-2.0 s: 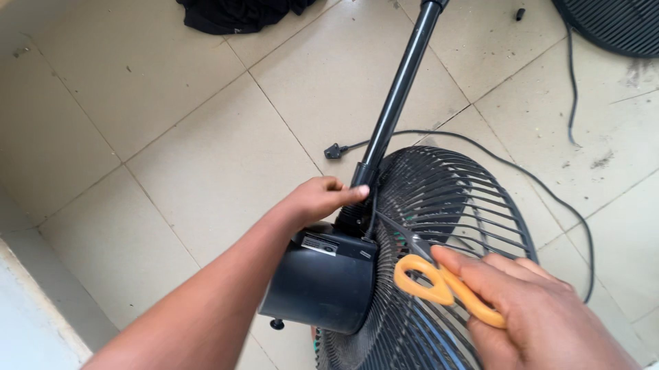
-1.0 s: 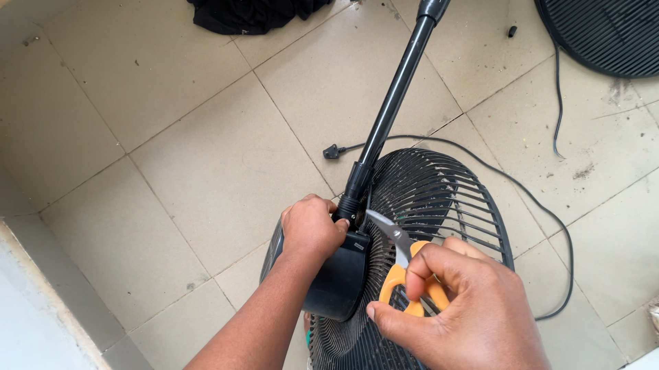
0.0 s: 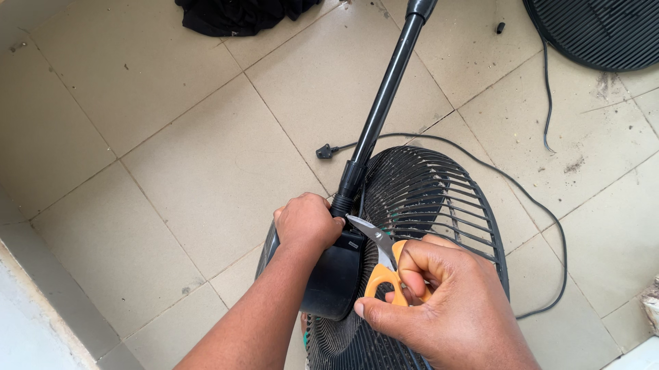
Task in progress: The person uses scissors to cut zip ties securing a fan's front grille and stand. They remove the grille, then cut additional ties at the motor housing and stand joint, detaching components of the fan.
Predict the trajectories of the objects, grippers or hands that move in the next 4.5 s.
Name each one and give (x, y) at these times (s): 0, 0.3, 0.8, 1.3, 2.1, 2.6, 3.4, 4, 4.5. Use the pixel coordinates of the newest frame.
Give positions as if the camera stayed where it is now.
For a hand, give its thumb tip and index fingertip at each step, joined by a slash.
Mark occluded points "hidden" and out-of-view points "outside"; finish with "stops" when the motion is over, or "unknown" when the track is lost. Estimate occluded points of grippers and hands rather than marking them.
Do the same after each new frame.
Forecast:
orange-handled scissors: (387, 257) (392, 255) (398, 256) (364, 224) (435, 219) (412, 233) (410, 238) (414, 219) (418, 219)
black pedestal fan: (369, 245) (367, 246) (370, 249) (370, 256) (380, 259) (374, 252) (378, 257) stops
left hand: (338, 228)/(330, 221) (338, 228)/(330, 222) (331, 230)/(330, 226) (335, 214)/(334, 217) (364, 219)/(341, 219) (361, 216)/(340, 219) (361, 211)/(342, 219) (364, 225)/(350, 224) (382, 186)/(371, 207)
right hand: (369, 310)/(437, 299) (389, 306)/(410, 255) (422, 287)/(376, 244) (405, 236)/(372, 245) (446, 254)/(486, 164) (447, 257)/(412, 242) (429, 257)/(416, 236) (428, 234)/(414, 223) (422, 222)/(411, 205)

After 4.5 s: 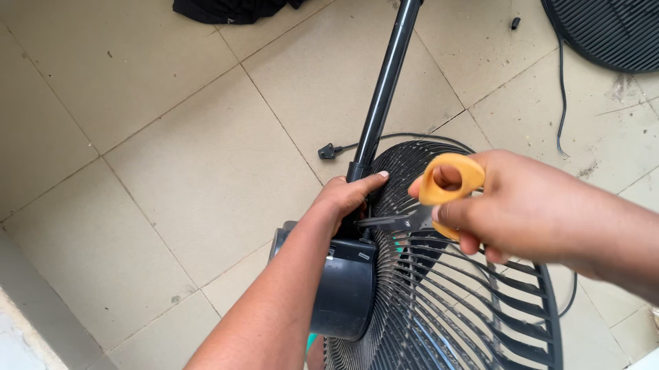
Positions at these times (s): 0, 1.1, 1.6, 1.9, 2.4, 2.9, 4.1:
orange-handled scissors: (428, 214) (416, 247) (446, 236) (450, 251) (450, 222) (453, 249) (455, 240)
black pedestal fan: (380, 253) (375, 252) (388, 245) (390, 253) (389, 248) (403, 258) (401, 252)
left hand: (385, 178)/(370, 200) (375, 188)/(368, 198) (379, 188)/(372, 196) (383, 191)/(378, 197) (377, 186)/(374, 192) (386, 192)/(378, 200) (384, 190)/(379, 195)
right hand: (433, 217)/(421, 198) (419, 289)/(431, 271) (488, 281)/(474, 263) (486, 285)/(473, 268) (465, 225)/(489, 173) (473, 249)/(469, 237) (541, 270)/(462, 228)

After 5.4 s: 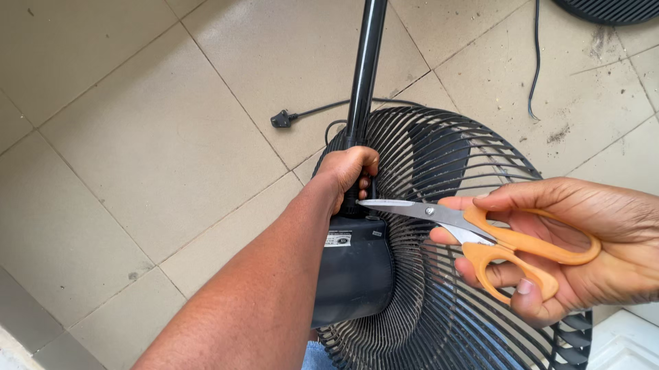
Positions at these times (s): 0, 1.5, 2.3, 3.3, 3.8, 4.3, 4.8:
orange-handled scissors: (465, 226) (427, 258) (446, 277) (452, 265) stops
right hand: (489, 200)/(455, 215) (447, 216)/(480, 199) (482, 309)/(476, 291) (502, 276)/(513, 273) (497, 278)/(503, 271) stops

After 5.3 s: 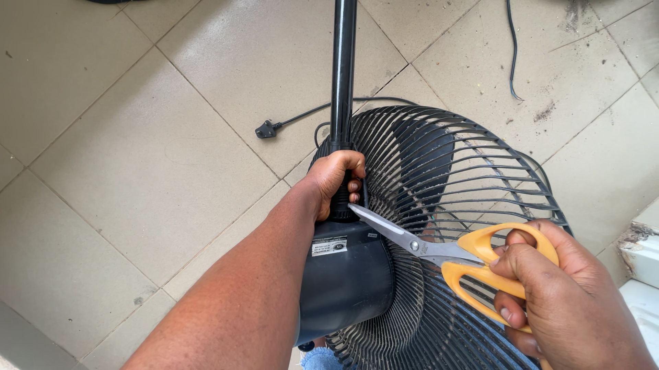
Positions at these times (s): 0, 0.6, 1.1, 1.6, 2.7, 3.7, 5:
orange-handled scissors: (449, 253) (455, 228) (460, 230) (456, 211) (453, 200) (454, 233) (455, 226)
right hand: (497, 261)/(499, 252) (468, 234)/(478, 236) (477, 235)/(484, 242) (469, 226)/(461, 212) (484, 176)/(474, 187) (469, 243)/(449, 221) (486, 263)/(459, 195)

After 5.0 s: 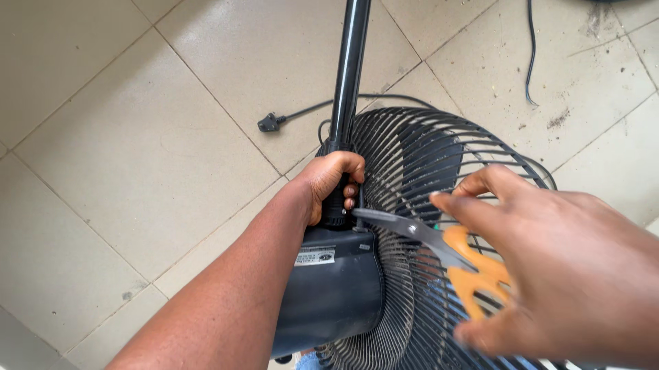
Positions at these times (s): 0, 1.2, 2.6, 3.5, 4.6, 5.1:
orange-handled scissors: (443, 247) (478, 260) (430, 273) (436, 262) (443, 250) (434, 250)
left hand: (362, 176)/(354, 178) (359, 162)/(347, 186) (363, 179)/(354, 184) (365, 175)/(357, 192) stops
right hand: (472, 290)/(449, 213) (509, 337)/(489, 262) (444, 325)/(439, 263) (441, 304)/(431, 249) (458, 284)/(433, 244) (456, 246)/(445, 248)

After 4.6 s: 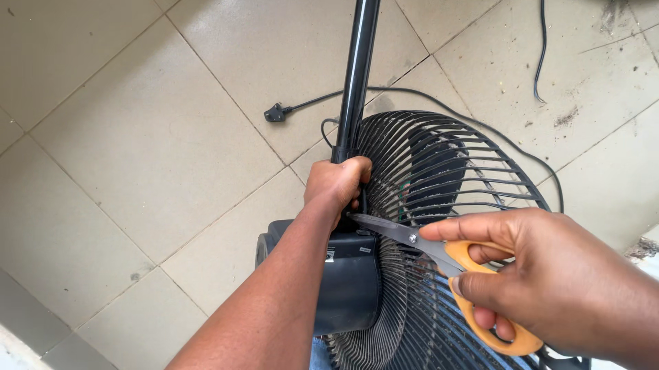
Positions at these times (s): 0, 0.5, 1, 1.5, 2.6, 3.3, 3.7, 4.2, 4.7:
orange-handled scissors: (441, 253) (431, 253) (418, 278) (411, 288) (392, 243) (425, 244) (418, 253) (413, 268) (407, 268)
right hand: (455, 289)/(430, 247) (454, 250)/(443, 250) (452, 270)/(407, 272) (428, 281)/(408, 282) (498, 295)/(417, 235) (447, 268)/(427, 234) (446, 245)/(441, 245) (455, 265)/(419, 263) (443, 274)/(409, 269)

